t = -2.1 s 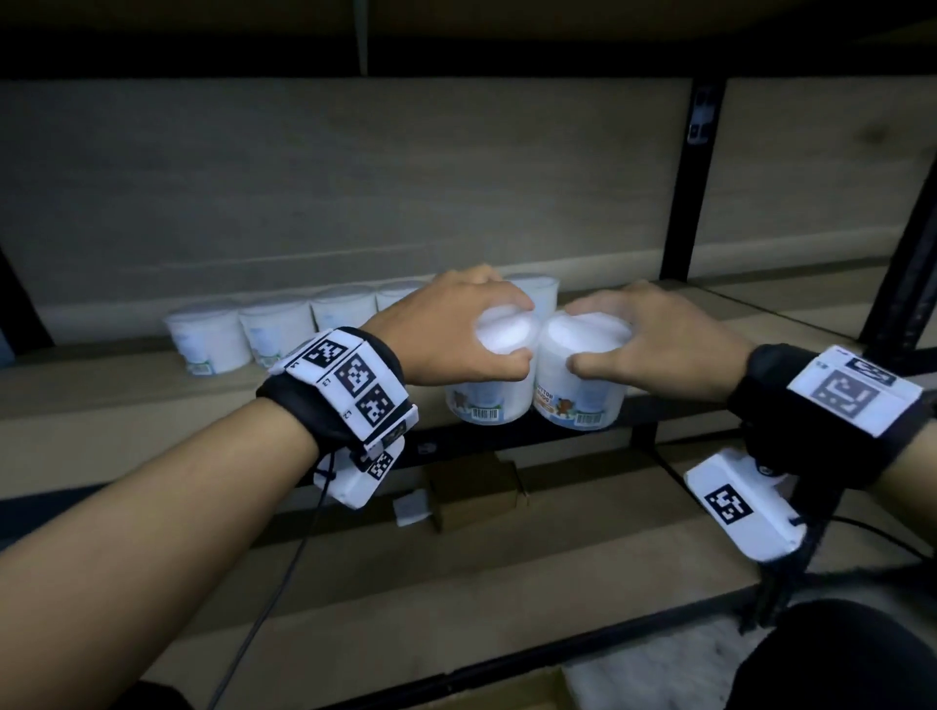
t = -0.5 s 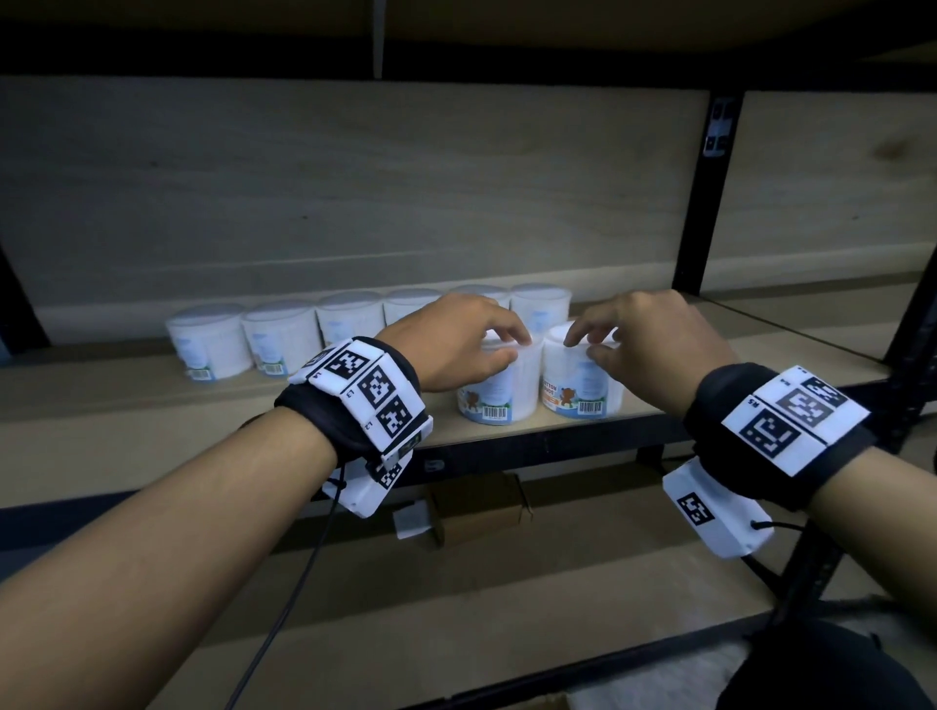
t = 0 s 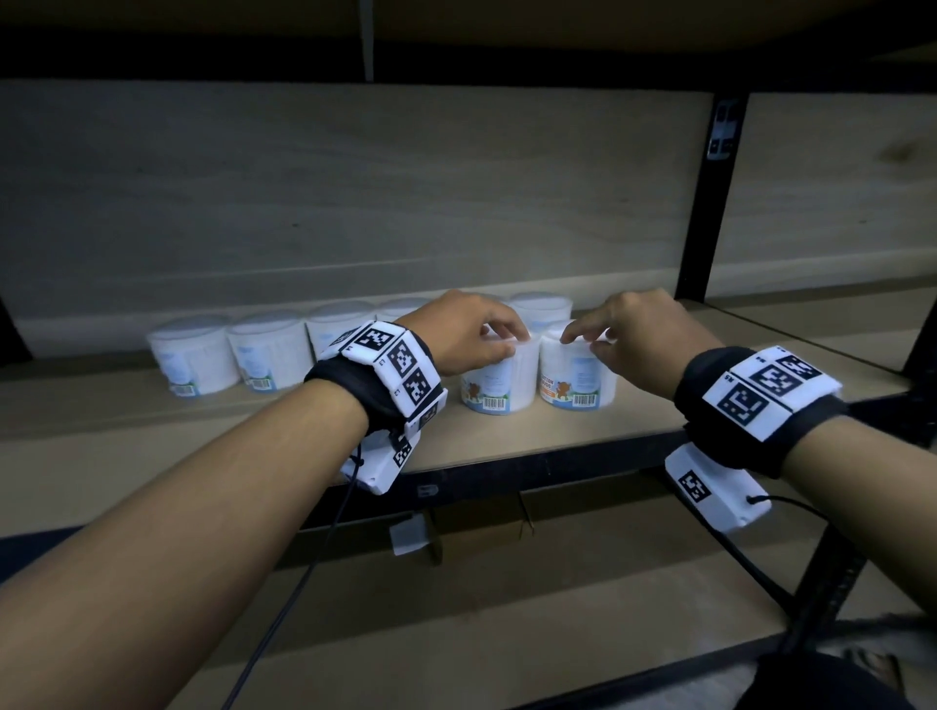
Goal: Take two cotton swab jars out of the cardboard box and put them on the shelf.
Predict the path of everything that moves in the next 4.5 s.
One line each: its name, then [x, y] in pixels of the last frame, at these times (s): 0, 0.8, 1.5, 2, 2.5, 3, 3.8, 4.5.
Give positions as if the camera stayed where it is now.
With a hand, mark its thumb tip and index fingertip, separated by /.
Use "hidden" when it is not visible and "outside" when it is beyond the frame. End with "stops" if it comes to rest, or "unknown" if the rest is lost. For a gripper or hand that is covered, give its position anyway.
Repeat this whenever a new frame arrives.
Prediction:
white cotton swab jar: [499, 373] [497, 361] [507, 361] [498, 349] stops
white cotton swab jar: [577, 369] [568, 355] [563, 352] [574, 344] stops
left hand: [512, 346]/[526, 339] [506, 333]/[522, 326] [519, 359]/[533, 347] [529, 523]/[534, 532] outside outside outside outside
right hand: [604, 337]/[561, 340] [587, 337]/[553, 325] [586, 368]/[578, 355] [568, 544]/[604, 548] outside outside outside outside

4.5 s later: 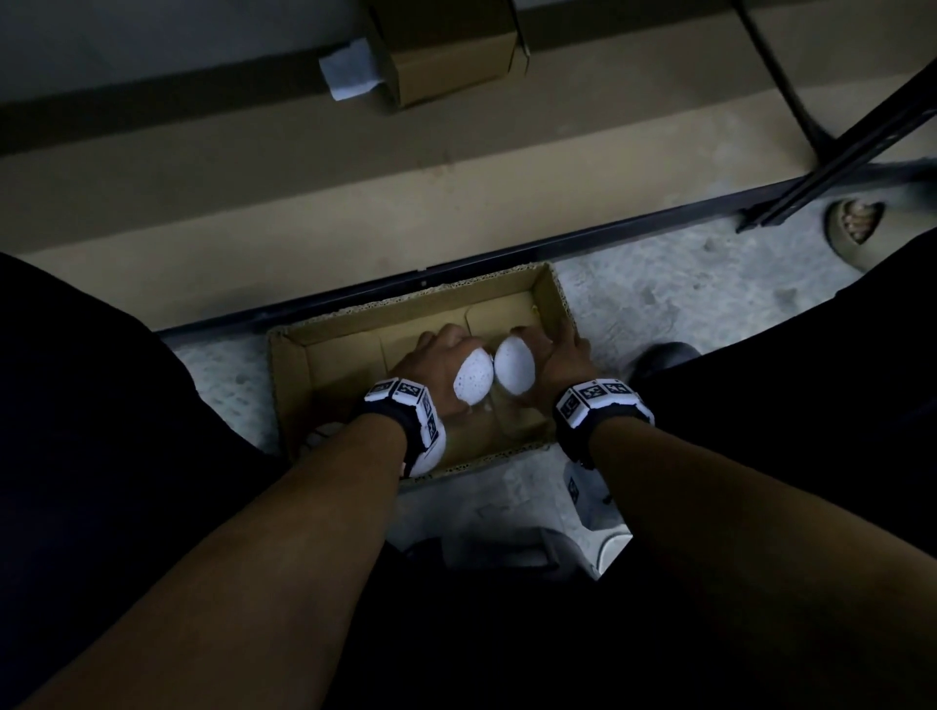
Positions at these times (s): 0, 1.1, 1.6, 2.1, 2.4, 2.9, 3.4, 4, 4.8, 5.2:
white cotton swab jar: [470, 378] [461, 347] [368, 198] hidden hidden hidden hidden hidden hidden hidden
white cotton swab jar: [517, 366] [525, 332] [538, 165] hidden hidden hidden hidden hidden hidden hidden
left hand: [471, 408]/[482, 351] [452, 385]/[483, 304] [372, 250]/[424, 79] unknown
right hand: [511, 389]/[519, 329] [519, 372]/[513, 279] [541, 221]/[510, 37] unknown

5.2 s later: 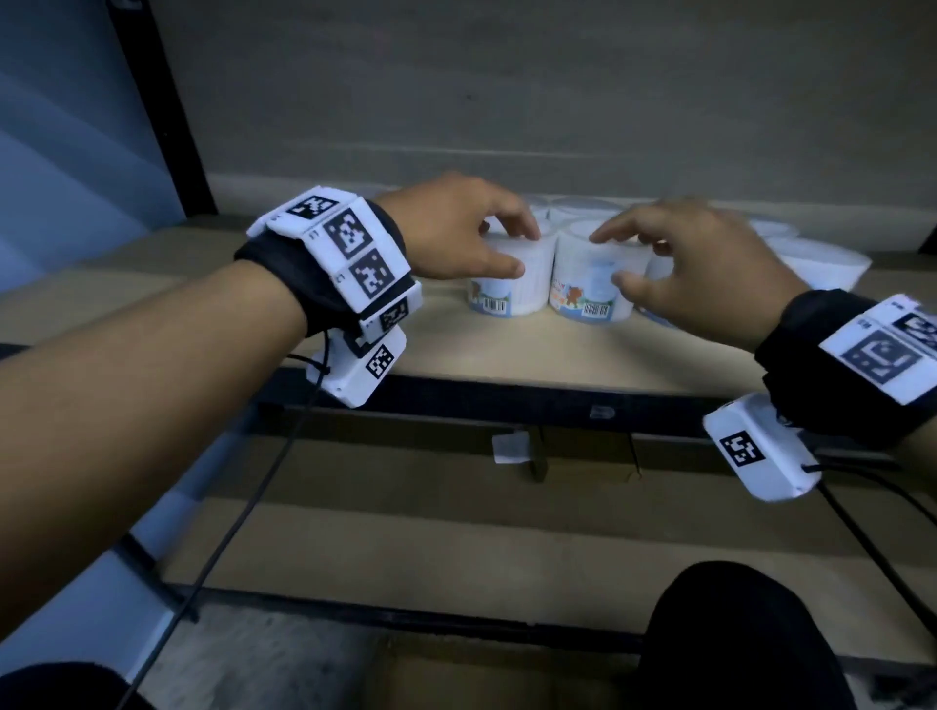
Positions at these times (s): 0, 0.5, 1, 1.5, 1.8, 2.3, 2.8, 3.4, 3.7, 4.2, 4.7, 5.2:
white cotton swab jar: [511, 272] [518, 253] stops
white cotton swab jar: outside outside outside outside outside outside outside outside outside [435, 656] [349, 537] [225, 351]
white cotton swab jar: outside outside outside outside outside outside outside outside outside [507, 642] [467, 533] [389, 360]
left hand: [523, 258]/[540, 234] [476, 556]/[473, 558] [437, 703]/[437, 706] outside outside/[419, 707] outside outside outside/[449, 683] outside/[453, 642] [457, 679]/[455, 586] [387, 543]/[408, 451] [294, 337]/[312, 256]
right hand: [619, 274]/[598, 239] [487, 550]/[482, 551] outside outside outside outside outside outside/[485, 706] outside/[500, 651] [494, 677]/[497, 570] [456, 571]/[448, 436] [368, 364]/[375, 252]

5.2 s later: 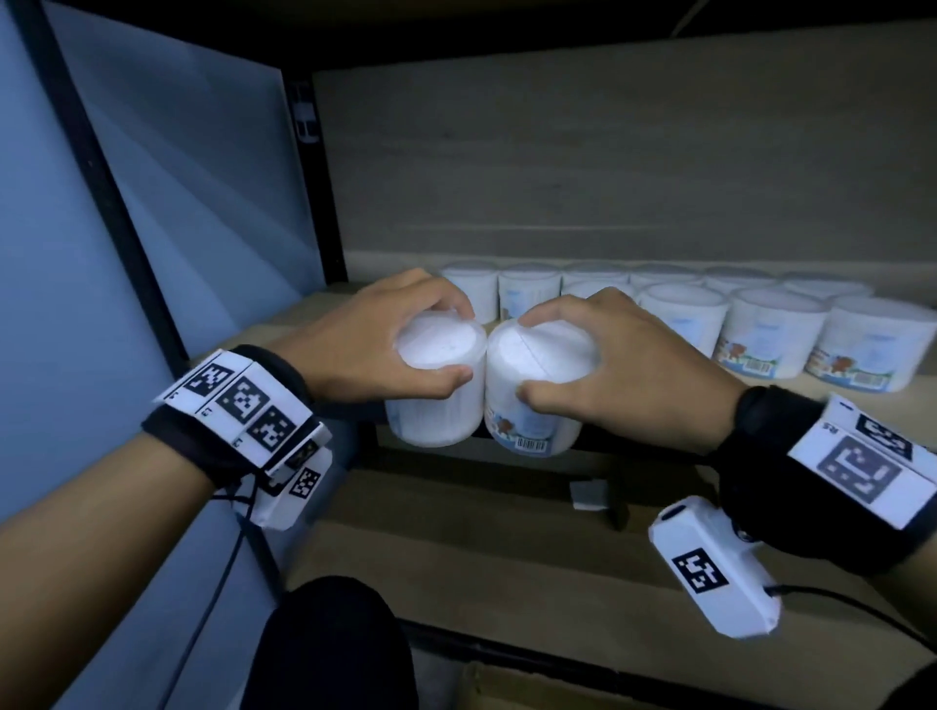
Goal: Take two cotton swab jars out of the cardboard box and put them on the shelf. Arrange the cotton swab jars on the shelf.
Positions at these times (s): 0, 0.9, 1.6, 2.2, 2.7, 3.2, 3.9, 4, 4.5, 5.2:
white cotton swab jar: [767, 332] [767, 332] [767, 332] [767, 332] [767, 332] [767, 332] [769, 336] [770, 340] [770, 338] [815, 366]
white cotton swab jar: [870, 344] [870, 344] [870, 344] [870, 344] [870, 344] [867, 346] [862, 348] [862, 349] [863, 350] [929, 376]
white cotton swab jar: [436, 379] [434, 353] [439, 346] [453, 322] [457, 315] [466, 307] [479, 296] stops
white cotton swab jar: [536, 388] [516, 359] [520, 350] [522, 325] [524, 316] [555, 293] stops
left hand: [468, 372]/[472, 319] [460, 338]/[458, 304] [437, 329]/[446, 320] [453, 308]/[462, 302] [455, 304]/[462, 298] [610, 276]/[612, 266] [821, 326]/[822, 297] [823, 331]/[818, 303] [813, 320]/[824, 306] [868, 345]/[878, 329]
right hand: [520, 391]/[519, 317] [500, 346]/[505, 313] [526, 329]/[513, 324] [535, 307]/[515, 306] [543, 294]/[519, 299] [687, 272]/[673, 267] [871, 322]/[870, 292] [869, 324]/[867, 299] [863, 329]/[869, 315] [935, 354]/[936, 338]

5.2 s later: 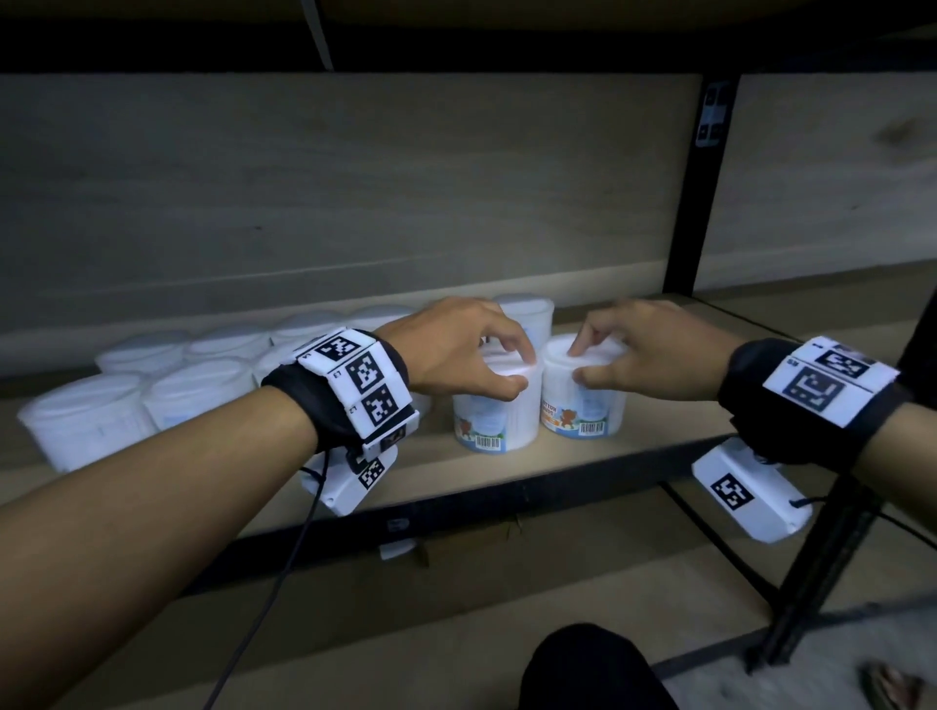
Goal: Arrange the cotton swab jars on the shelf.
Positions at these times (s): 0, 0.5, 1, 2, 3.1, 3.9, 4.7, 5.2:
white cotton swab jar: [496, 404] [507, 418] [508, 419] [499, 415] stops
white cotton swab jar: [583, 389] [597, 402] [599, 402] [594, 404] [591, 402] [596, 409] stops
left hand: [523, 382]/[533, 361] [532, 396]/[543, 350] [524, 399]/[540, 360] [520, 391]/[534, 357] [551, 392]/[511, 360] [484, 339]/[460, 325] [306, 367]/[320, 329] [320, 368]/[332, 334]
right hand: [574, 377]/[577, 359] [577, 369]/[586, 346] [577, 377]/[585, 359] [572, 382]/[575, 359] [591, 392]/[565, 363] [519, 351]/[511, 331] [342, 375]/[381, 336] [364, 369]/[372, 339]

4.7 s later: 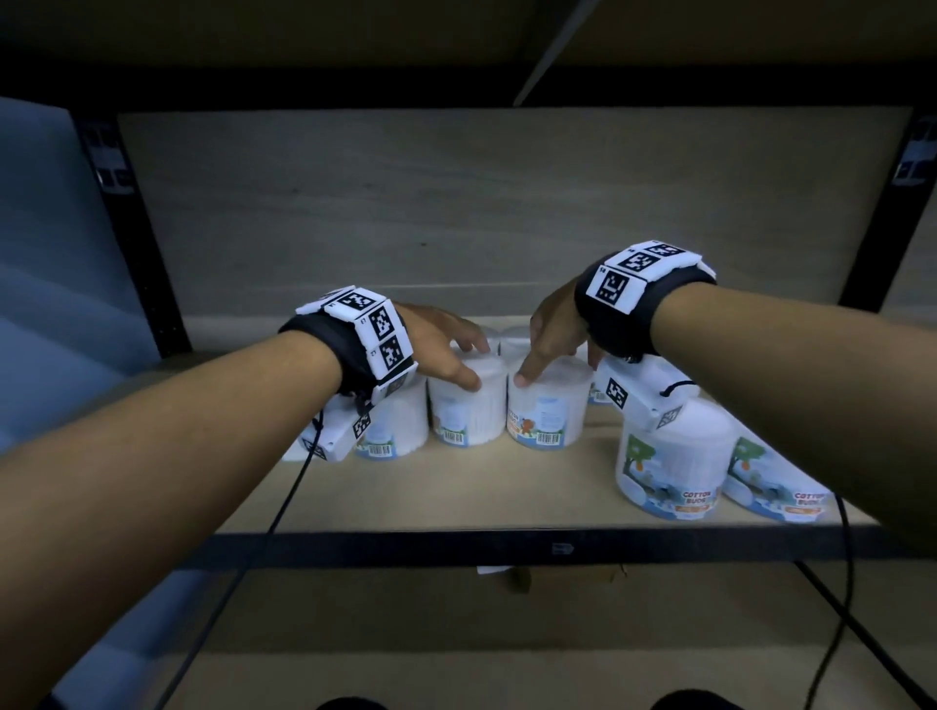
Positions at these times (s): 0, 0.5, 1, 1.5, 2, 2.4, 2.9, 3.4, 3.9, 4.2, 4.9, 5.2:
white cotton swab jar: [467, 400] [469, 404] [467, 408] [469, 406] [470, 413] [470, 414] [464, 433] [463, 449] [464, 460] stops
white cotton swab jar: [548, 401] [550, 404] [549, 405] [550, 405] [550, 408] [552, 408] [554, 427] [561, 447] [567, 457] stops
left hand: [480, 380]/[487, 345] [492, 382]/[497, 351] [506, 376]/[472, 351] [478, 389]/[506, 359] [508, 383]/[486, 360] [510, 385]/[485, 359] [506, 400]/[484, 373] [508, 419]/[484, 390] [518, 430]/[490, 401] [518, 432]/[492, 402] [518, 422]/[501, 390] [466, 405]/[462, 388]
right hand: [514, 392]/[541, 358] [534, 389]/[536, 360] [557, 402]/[520, 370] [528, 389]/[533, 364] [526, 389]/[531, 364] [530, 390]/[534, 363] [531, 406]/[532, 377] [534, 436]/[540, 395] [548, 444]/[543, 401] [553, 447]/[541, 402] [547, 452]/[539, 405] [499, 424]/[508, 392]

